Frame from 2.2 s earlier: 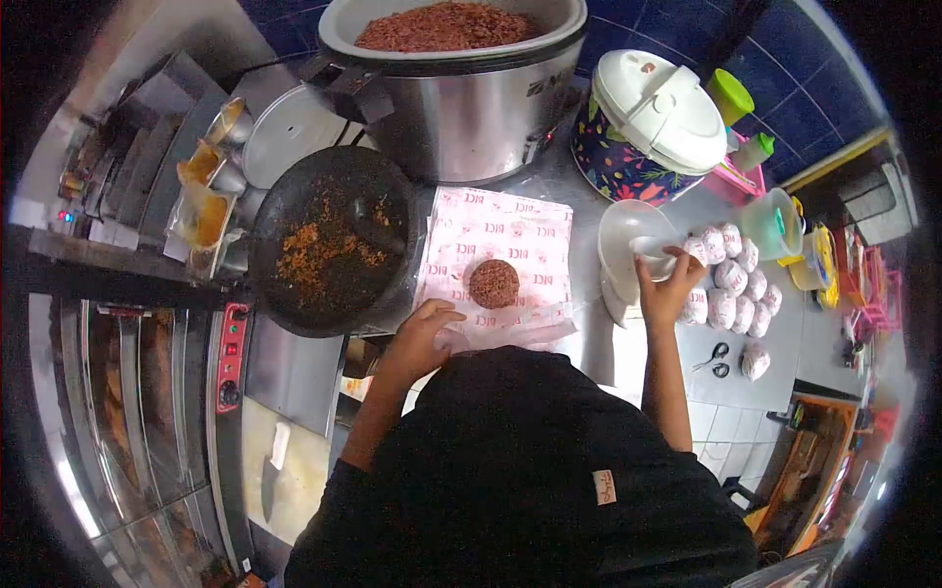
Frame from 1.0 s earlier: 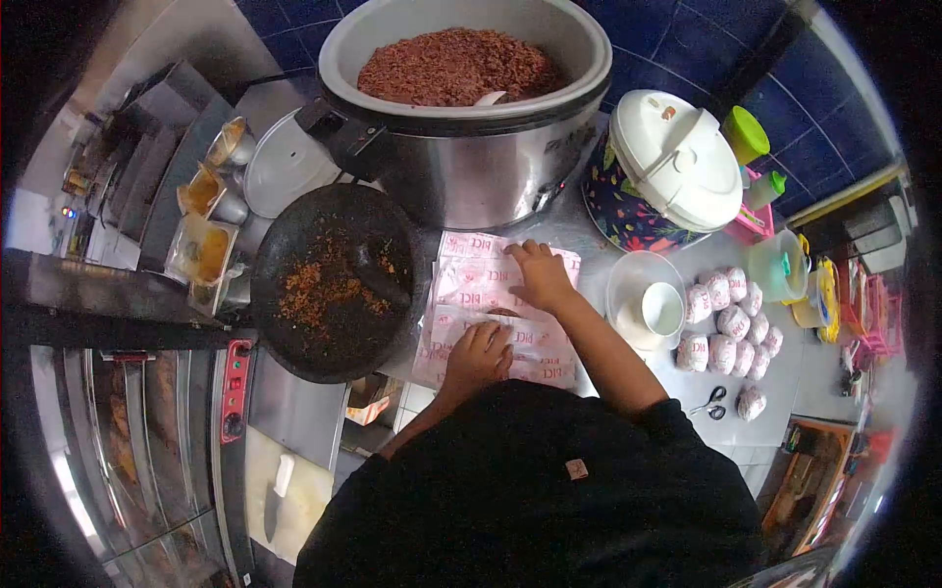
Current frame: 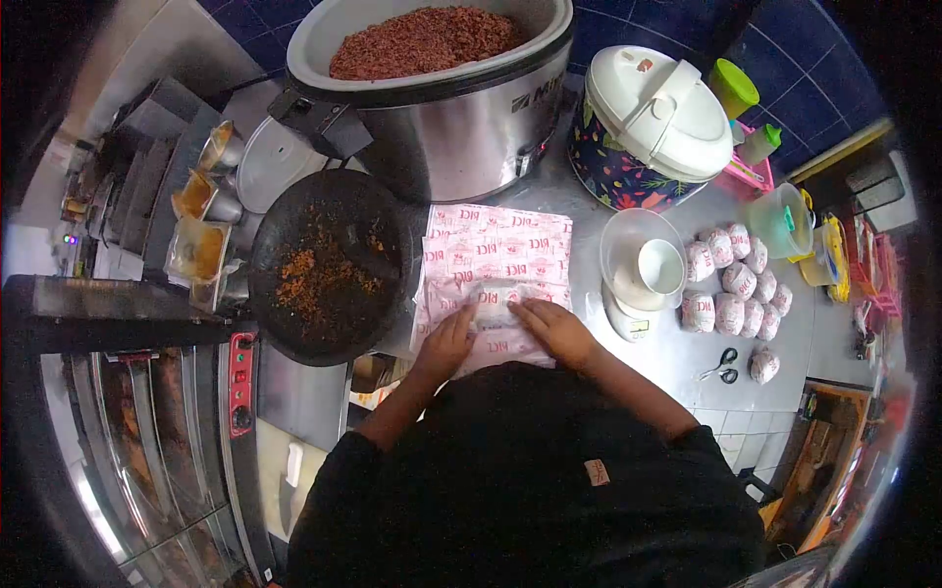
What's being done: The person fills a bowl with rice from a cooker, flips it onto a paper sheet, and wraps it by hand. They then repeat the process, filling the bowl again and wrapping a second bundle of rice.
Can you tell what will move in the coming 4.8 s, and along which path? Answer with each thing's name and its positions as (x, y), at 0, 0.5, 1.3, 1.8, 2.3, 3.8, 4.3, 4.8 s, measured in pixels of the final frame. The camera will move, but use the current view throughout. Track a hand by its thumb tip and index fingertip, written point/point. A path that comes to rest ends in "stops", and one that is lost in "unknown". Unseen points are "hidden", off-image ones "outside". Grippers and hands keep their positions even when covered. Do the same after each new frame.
small white bowl: (659, 266) (659, 266) (659, 266) (659, 266) (659, 266) (657, 267) (488, 260) (323, 237)
white rice paddle: (458, 71) (458, 71) (458, 71) (458, 71) (458, 71) (458, 71) (458, 71) (445, 105)
pink-printed paper wrapper with rice: (496, 303) (491, 292) (495, 304) (485, 307) (596, 333) (785, 348) stops
left hand: (473, 331)/(470, 302) (469, 285)/(465, 263) (482, 325)/(474, 303) (458, 265)/(501, 267) (556, 299)/(572, 279) (533, 284)/(511, 249) (412, 243)/(475, 238) (241, 253)/(294, 215)
right hand: (532, 330)/(517, 304) (521, 283)/(528, 268) (520, 320)/(516, 303) (503, 331)/(494, 315) (584, 387)/(635, 318) (680, 300)/(686, 277) (483, 292)/(481, 275) (423, 95)/(433, 100)

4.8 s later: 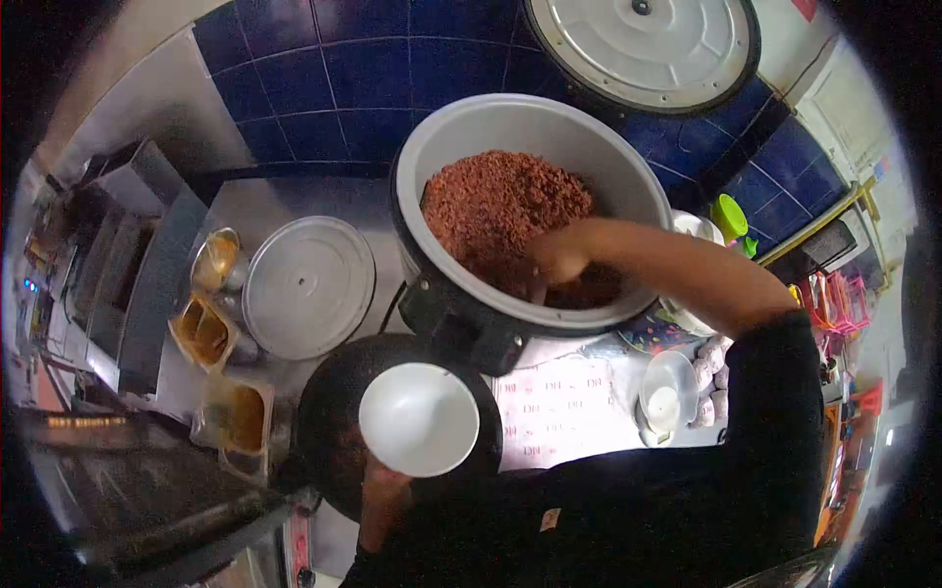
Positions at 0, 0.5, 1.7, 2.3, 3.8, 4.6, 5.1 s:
small white bowl: (418, 420) (357, 423) (393, 406) (461, 218) (511, 193) (506, 186) (479, 178)
white rice paddle: (539, 285) (519, 179) (531, 291) (579, 188) (600, 177) (570, 193) (589, 115)
left hand: (370, 470)/(395, 405) (343, 428)/(382, 374) (323, 422)/(383, 361) (438, 192)/(427, 161) (479, 142)/(529, 141) (474, 147)/(519, 131) (450, 139)/(489, 121)
right hand: (539, 287)/(536, 285) (556, 187)/(543, 176) (573, 284)/(553, 280) (600, 182)/(587, 177) (635, 218)/(596, 199) (605, 230)/(577, 209) (625, 144)/(607, 124)

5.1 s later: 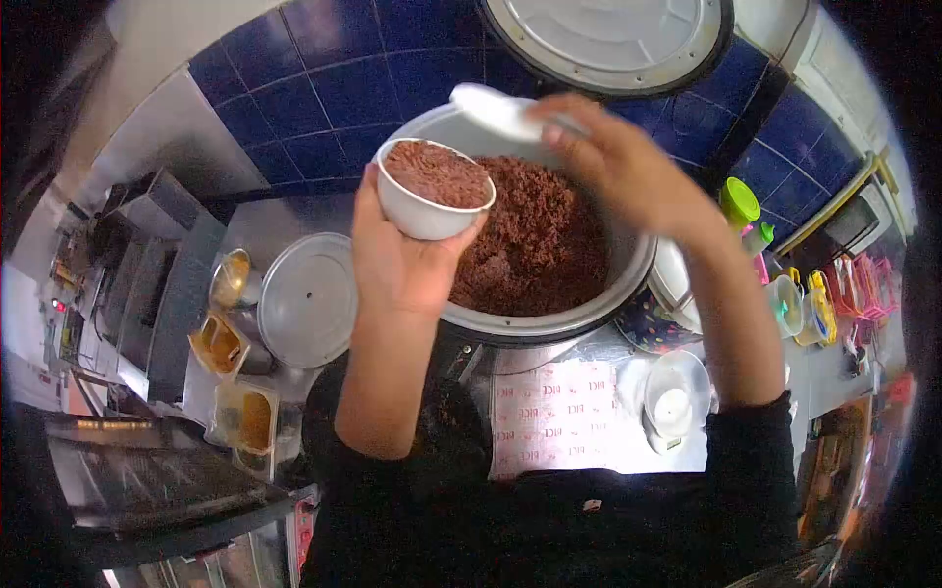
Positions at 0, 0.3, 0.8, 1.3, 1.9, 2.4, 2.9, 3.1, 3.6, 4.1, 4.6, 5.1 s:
small white bowl: (433, 191) (422, 201) (421, 197) (411, 198) (437, 192) (437, 200) (433, 200) (446, 200) (471, 207) (481, 218) (441, 201) (476, 207)
white rice paddle: (503, 113) (493, 190) (545, 213) (535, 200) (498, 109) (449, 179) (474, 202) (490, 189) (520, 141) (492, 147) (503, 192) (497, 174)
left hand: (373, 164)/(414, 138) (369, 174)/(407, 156) (376, 166)/(403, 151) (347, 172)/(387, 151) (372, 156)/(421, 141) (379, 158)/(427, 143) (382, 160)/(426, 149) (396, 157)/(436, 148) (421, 151)/(471, 152) (441, 153)/(486, 154) (382, 168)/(436, 151) (422, 156)/(473, 150)
right hand: (547, 136)/(535, 117) (518, 177)/(501, 169) (530, 260)/(521, 257) (559, 184)/(541, 176) (546, 172)/(535, 112) (490, 214)/(470, 193) (506, 237)/(488, 218) (534, 208)/(513, 197) (561, 162)/(540, 162) (539, 162)/(516, 162) (539, 217)/(518, 218) (539, 192)/(518, 195)

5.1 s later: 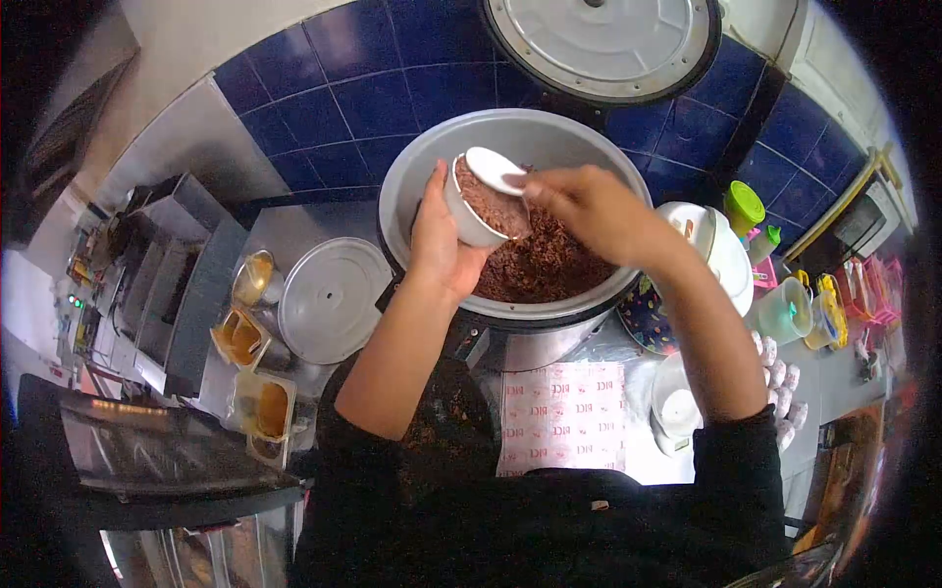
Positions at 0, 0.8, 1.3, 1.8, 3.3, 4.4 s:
small white bowl: (483, 203) (464, 204) (436, 197) (440, 199) (423, 192) (607, 427)
white rice paddle: (499, 172) (490, 168) (533, 161) (462, 191) (488, 131) (512, 238)
left hand: (435, 158)/(480, 154) (423, 175)/(465, 160) (402, 178)/(429, 155) (393, 176)/(432, 153) (383, 182)/(408, 153) (569, 446)/(575, 437)
right hand: (535, 186)/(518, 191) (528, 201)/(503, 178) (549, 216)/(537, 173) (485, 224)/(464, 201) (514, 163)/(502, 162) (634, 418)/(617, 411)

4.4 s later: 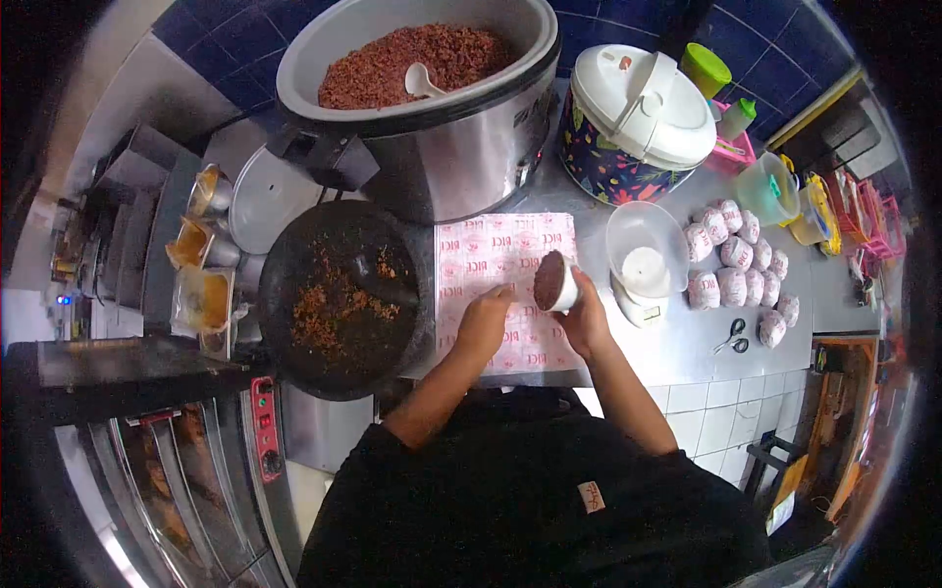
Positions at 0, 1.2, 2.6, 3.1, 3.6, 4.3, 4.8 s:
small white bowl: (555, 282) (662, 240) (668, 255) stops
pink-printed paper wrapper with rice: (508, 291) (508, 295) (514, 317) (515, 319) (510, 314) (514, 325) (517, 318)
left hand: (510, 303)/(517, 293) (512, 350)/(513, 336) (456, 353)/(460, 344) (469, 325)/(461, 312) (512, 345)/(521, 325) (508, 349)/(511, 319) (484, 327)/(482, 305)
right hand: (579, 265)/(561, 260) (645, 246)/(692, 221) (573, 340)/(569, 340) (557, 303)/(565, 305) (521, 271)/(517, 250) (540, 350)/(527, 321) (554, 309)/(554, 295)

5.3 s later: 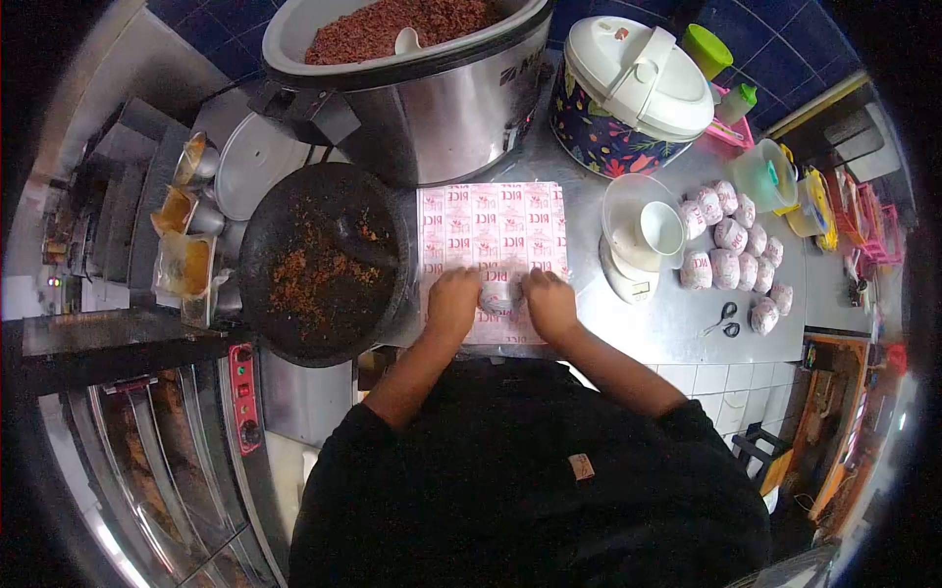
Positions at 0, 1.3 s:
pink-printed paper wrapper with rice: (499, 290) (626, 261)
left hand: (472, 287)/(471, 280) (633, 248)/(609, 217)
right hand: (529, 290)/(529, 286) (641, 311)/(671, 235)

